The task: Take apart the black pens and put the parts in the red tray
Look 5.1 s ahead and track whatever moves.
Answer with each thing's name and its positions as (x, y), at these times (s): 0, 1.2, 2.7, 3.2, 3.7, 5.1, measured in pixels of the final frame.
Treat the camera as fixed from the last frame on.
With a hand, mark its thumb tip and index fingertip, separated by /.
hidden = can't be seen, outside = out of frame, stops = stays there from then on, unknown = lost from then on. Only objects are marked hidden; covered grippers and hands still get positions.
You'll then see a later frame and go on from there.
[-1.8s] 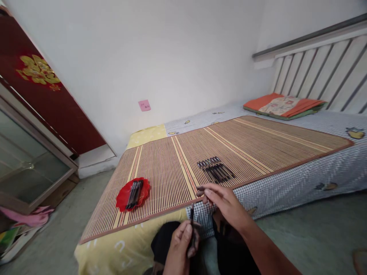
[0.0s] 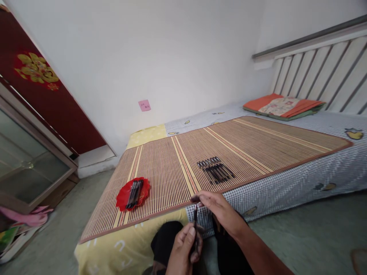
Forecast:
black pen: (196, 224) (194, 223) hidden (169, 221) stops
clear and black pen cap: (200, 164) (200, 164) (200, 164) (188, 177) (181, 193) (170, 208)
right hand: (199, 195)/(192, 200) (197, 196)/(194, 203) (194, 172)/(194, 172) (188, 179)/(187, 178) (181, 191)/(181, 189) (168, 210)/(171, 209)

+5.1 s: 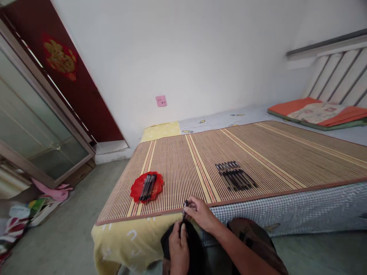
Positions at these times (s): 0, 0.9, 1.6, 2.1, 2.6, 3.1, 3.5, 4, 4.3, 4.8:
black pen: (183, 219) (135, 185) (142, 188) (142, 188) (143, 187) (142, 188) (142, 188) (144, 185) stops
clear and black pen cap: (186, 207) (139, 178) (144, 181) (145, 180) (145, 180) (145, 180) (144, 180) (146, 177) stops
left hand: (184, 224)/(186, 221) (136, 188)/(137, 190) (144, 187)/(141, 189) (145, 186)/(141, 189) (145, 186)/(141, 188) (142, 188)/(141, 188) (140, 188)/(141, 188) (178, 205)/(180, 211) (216, 238)/(213, 252) (205, 227)/(206, 243)
right hand: (183, 209)/(186, 208) (197, 236)/(200, 235) (199, 241)/(201, 238) (200, 241)/(201, 240) (201, 242)/(202, 240) (202, 243)/(203, 241) (202, 243)/(202, 241) (202, 247)/(201, 244) unknown

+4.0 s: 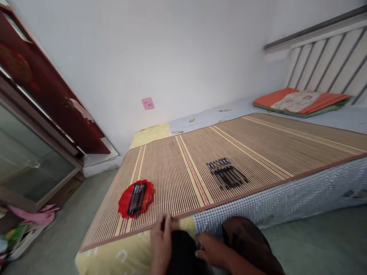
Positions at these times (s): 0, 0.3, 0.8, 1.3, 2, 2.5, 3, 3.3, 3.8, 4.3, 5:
black pen barrel: (218, 181) (218, 181) (218, 181) (218, 179) (186, 227) (189, 229) (190, 228) (191, 228) (191, 229) (192, 232) (194, 238)
thin pen refill: hidden hidden hidden hidden hidden hidden (214, 179) (212, 182) (209, 182) (189, 196) (206, 228)
left hand: (169, 215)/(172, 221) (211, 246)/(210, 260) (200, 235)/(203, 251) (201, 235)/(203, 248) (190, 223)/(194, 226) (192, 224)/(195, 229) (194, 224)/(196, 233) (194, 224)/(197, 231) (195, 224)/(199, 231) unknown

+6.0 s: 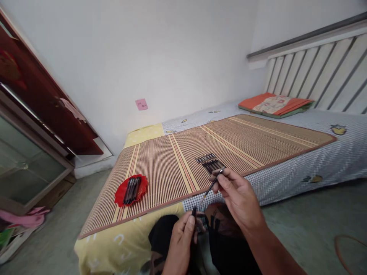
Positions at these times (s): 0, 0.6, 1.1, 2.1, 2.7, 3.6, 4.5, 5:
thin pen refill: (211, 187) (206, 190) (205, 190) (191, 200) hidden hidden hidden hidden
right hand: (217, 175)/(214, 173) (213, 179)/(210, 177) (211, 178)/(208, 179) (201, 185)/(193, 189) (196, 192)/(187, 191) (196, 189)/(192, 195) (195, 192)/(192, 196) (193, 197)/(194, 201)

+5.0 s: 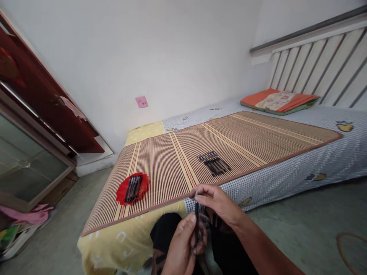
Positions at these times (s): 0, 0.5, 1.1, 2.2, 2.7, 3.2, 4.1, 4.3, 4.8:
black pen barrel: (197, 220) (196, 220) (194, 220) (172, 213) (176, 211) (176, 211) (184, 219) (188, 217) (190, 216)
clear and black pen cap: (200, 159) (200, 159) (200, 159) (200, 159) (197, 157) (190, 168) (196, 192) (197, 192) (193, 201)
left hand: (197, 214)/(201, 222) (201, 219)/(203, 220) (201, 218)/(205, 219) (177, 211)/(177, 210) (178, 212)/(180, 210) (179, 211)/(181, 210) (185, 218)/(189, 222) (189, 220)/(194, 224) (191, 220)/(195, 223)
right hand: (194, 196)/(196, 200) (194, 198)/(192, 200) (194, 192)/(191, 197) (195, 179)/(197, 171) (193, 165)/(195, 163) (191, 170)/(192, 168) (198, 191)/(197, 185) (198, 189)/(197, 182) (193, 198)/(190, 190)

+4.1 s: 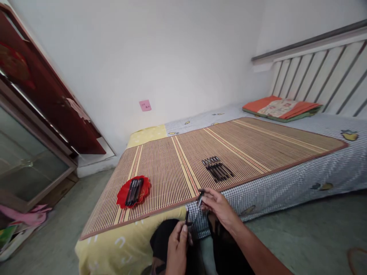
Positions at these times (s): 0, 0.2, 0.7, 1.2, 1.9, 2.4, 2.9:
black pen barrel: (186, 225) (191, 223) (193, 223) (193, 228) (192, 232) (169, 227) (121, 201)
clear and black pen cap: (200, 198) (202, 198) (199, 208) (197, 213) (194, 218) (168, 213) (125, 190)
left hand: (187, 224)/(191, 229) (192, 227)/(196, 231) (193, 227)/(198, 230) (196, 231)/(199, 233) (195, 232)/(199, 236) (170, 231)/(171, 235) (124, 200)/(124, 199)
right hand: (201, 197)/(199, 191) (202, 194)/(200, 188) (197, 203)/(193, 195) (197, 201)/(192, 196) (193, 205)/(193, 206) (188, 231)/(190, 238) (186, 235)/(188, 239)

